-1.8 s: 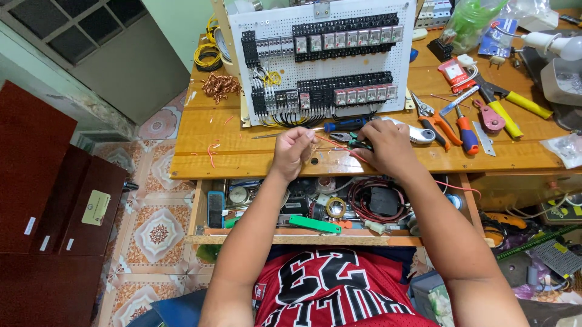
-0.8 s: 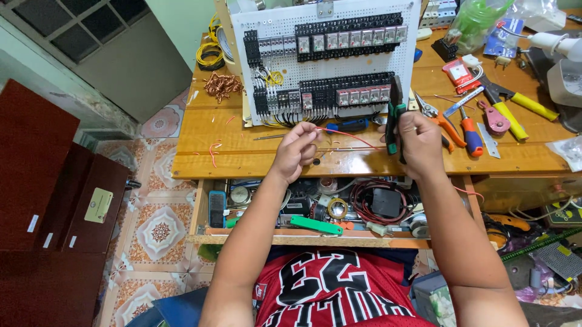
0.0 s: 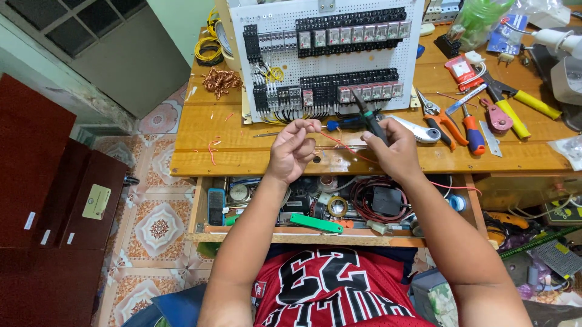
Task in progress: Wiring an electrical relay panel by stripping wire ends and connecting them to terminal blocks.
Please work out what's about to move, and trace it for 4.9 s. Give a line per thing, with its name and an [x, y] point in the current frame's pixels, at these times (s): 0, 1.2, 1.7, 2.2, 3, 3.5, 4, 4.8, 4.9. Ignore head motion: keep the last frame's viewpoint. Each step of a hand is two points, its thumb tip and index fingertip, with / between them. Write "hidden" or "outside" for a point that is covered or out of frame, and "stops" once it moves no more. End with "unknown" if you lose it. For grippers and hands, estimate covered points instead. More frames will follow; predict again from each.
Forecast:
green and black handled pliers: [372, 121] [347, 142] [346, 139] [338, 143] [338, 139] [341, 140] [341, 138] [333, 142] [331, 141]
long red wire: [373, 161] [409, 172] [411, 169] [396, 165] [395, 163] [402, 156] [401, 151] [394, 166] [394, 167]
left hand: [304, 129]/[311, 128] [314, 129]/[319, 128] [313, 134]/[319, 127] [329, 133]/[309, 142] [330, 132]/[314, 141] [310, 127]/[318, 127] [311, 128]/[320, 126] [326, 130]/[316, 133] [325, 128]/[316, 132]
right hand: [365, 134]/[370, 134] [343, 154]/[351, 149] [347, 150]/[354, 145] [338, 155]/[346, 154] [334, 150]/[340, 155] [341, 151]/[348, 146] [340, 153]/[352, 148] [328, 153]/[338, 159] [328, 149]/[336, 159]

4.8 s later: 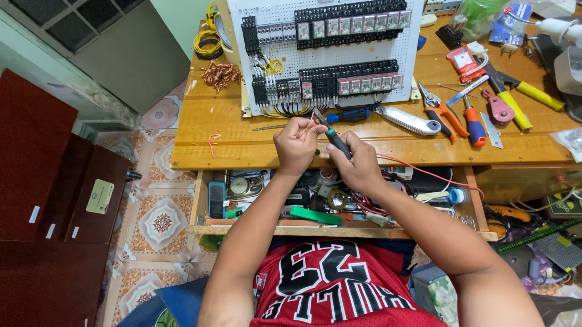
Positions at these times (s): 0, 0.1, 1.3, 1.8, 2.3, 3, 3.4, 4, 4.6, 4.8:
long red wire: [396, 160] [396, 161] [396, 146] [400, 150] [405, 164] [397, 153] [398, 143] stops
left hand: [327, 124]/[317, 127] [326, 122]/[317, 127] [306, 116]/[311, 113] [310, 113]/[314, 112] [315, 113]/[321, 112] [311, 115]/[315, 116] [312, 116]/[313, 113] [306, 117]/[312, 119] [306, 119]/[313, 115] [311, 122]/[314, 117]
right hand: [329, 147]/[339, 154] [329, 144]/[337, 154] [327, 140]/[338, 139] [333, 145]/[344, 146] [339, 139]/[344, 149] [335, 144]/[344, 148] [336, 143]/[346, 146] stops

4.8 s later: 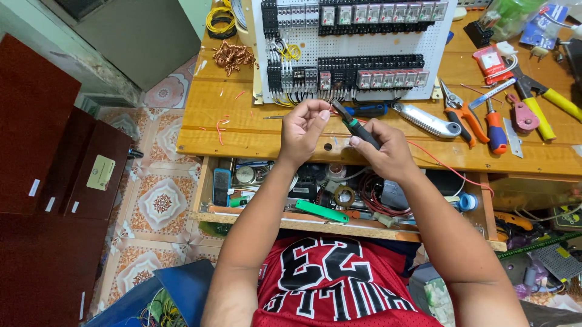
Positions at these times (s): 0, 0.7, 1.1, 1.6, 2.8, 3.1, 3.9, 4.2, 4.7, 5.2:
green and black handled pliers: [356, 127] [360, 124] [359, 122] [368, 114] [355, 124] [358, 120] [354, 122] [353, 120] [342, 131] [358, 122]
long red wire: [415, 144] [420, 137] [418, 145] [424, 147] [414, 151] [416, 153] [413, 163] [413, 164] [406, 166] [416, 150]
left hand: [328, 113]/[331, 107] [331, 113]/[331, 114] [329, 119]/[336, 129] [336, 143]/[349, 154] [348, 125]/[337, 135] [354, 133]/[340, 141] [352, 148]/[338, 156] [332, 137]/[336, 147] [295, 110]/[317, 102] [321, 127]/[342, 133]
right hand: [353, 139]/[363, 144] [355, 137]/[369, 139] [354, 135]/[366, 142] [364, 126]/[370, 137] [351, 135]/[359, 143] [355, 132]/[361, 142] [353, 133]/[358, 144] [349, 132]/[354, 144] [337, 142]/[341, 156] [355, 134]/[363, 140]

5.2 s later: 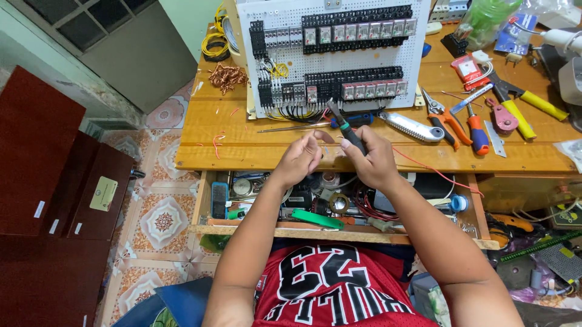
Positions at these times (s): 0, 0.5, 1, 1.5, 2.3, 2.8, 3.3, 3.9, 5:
green and black handled pliers: [346, 130] [340, 139] [330, 143] [330, 143] [325, 144] [335, 136] [334, 140] [338, 134] [339, 129]
long red wire: [402, 153] [398, 151] [391, 158] [389, 158] [385, 164] [395, 160] [401, 164] [399, 160] [397, 161]
left hand: [311, 136]/[332, 141] [316, 152]/[345, 177] [281, 133]/[287, 99] [314, 126]/[305, 123] [309, 128]/[294, 104] [309, 124]/[315, 100] [308, 127]/[312, 115] [322, 122]/[315, 126] [315, 123]/[314, 120]
right hand: [344, 141]/[352, 147] [338, 150]/[348, 153] [325, 157]/[336, 159] [325, 154]/[338, 156] [323, 152]/[336, 160] [333, 148]/[345, 151] [333, 152]/[346, 152] [335, 144]/[348, 148] [336, 138]/[345, 145]

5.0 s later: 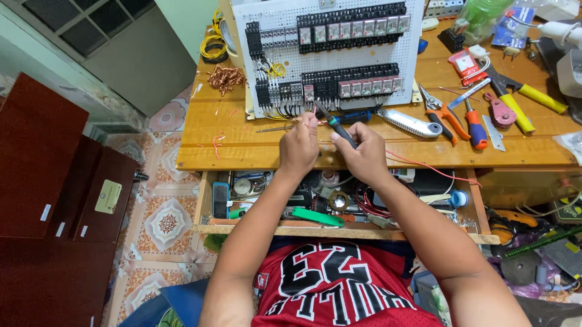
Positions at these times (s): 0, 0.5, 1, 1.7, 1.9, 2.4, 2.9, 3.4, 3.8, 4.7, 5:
green and black handled pliers: [338, 126] [338, 126] [338, 126] [343, 122] [347, 118] [363, 107] [396, 87] [390, 89] [386, 86] [357, 96] [345, 90]
long red wire: [397, 157] [398, 157] [397, 159] [400, 160] [401, 159] [422, 165] [396, 139] [388, 136] [385, 141] [366, 147] [356, 151]
strip of red wire insulation: hidden hidden hidden [325, 110] [331, 108] [342, 100] [357, 74] [362, 76] [359, 68] [340, 86] [332, 86]
left hand: [315, 121]/[314, 119] [319, 128]/[319, 125] [322, 134]/[320, 128] [332, 147]/[333, 148] [338, 148]/[337, 149] [340, 147]/[339, 150] [327, 109]/[332, 124] [344, 124]/[348, 142] [337, 116]/[347, 124] [338, 135]/[331, 156] [336, 142]/[333, 162]
right hand: [335, 136]/[345, 143] [336, 136]/[347, 143] [336, 136]/[345, 143] [340, 131]/[346, 139] [344, 126]/[348, 137] [357, 115]/[363, 126] [395, 98]/[407, 106] [384, 98]/[388, 110] [384, 96]/[387, 108] [356, 101]/[359, 117] [341, 92]/[347, 112]

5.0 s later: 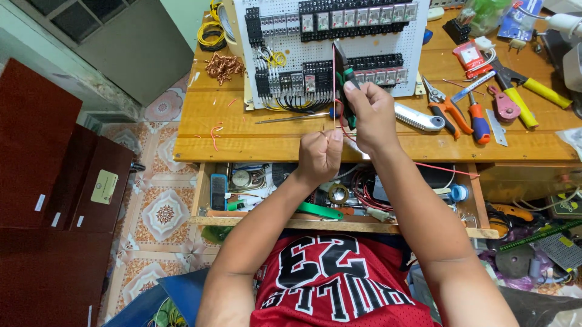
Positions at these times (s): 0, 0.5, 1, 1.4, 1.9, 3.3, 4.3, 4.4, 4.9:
green and black handled pliers: [346, 80] [353, 53] [358, 15] [361, 8] hidden [279, 59] [362, 131] stops
long red wire: [356, 144] [352, 117] [344, 129] [378, 143] [419, 261] [401, 203] [385, 196] [386, 196] [399, 188]
strip of red wire insulation: [334, 75] [341, 52] [351, 39] [362, 50] hidden [193, 95] stops
left hand: [336, 133]/[333, 154] [337, 149]/[325, 168] [344, 163]/[330, 180] [346, 170]/[332, 187] [353, 240]/[346, 246] [247, 178]/[245, 196] [332, 144]/[321, 147] [332, 138]/[323, 144] [322, 132]/[313, 147]
right hand: [343, 82]/[349, 103] [353, 56]/[363, 79] outside/[362, 24] outside outside [303, 55]/[292, 49] [364, 144]/[381, 139] [365, 144]/[380, 140] [379, 138]/[378, 135]

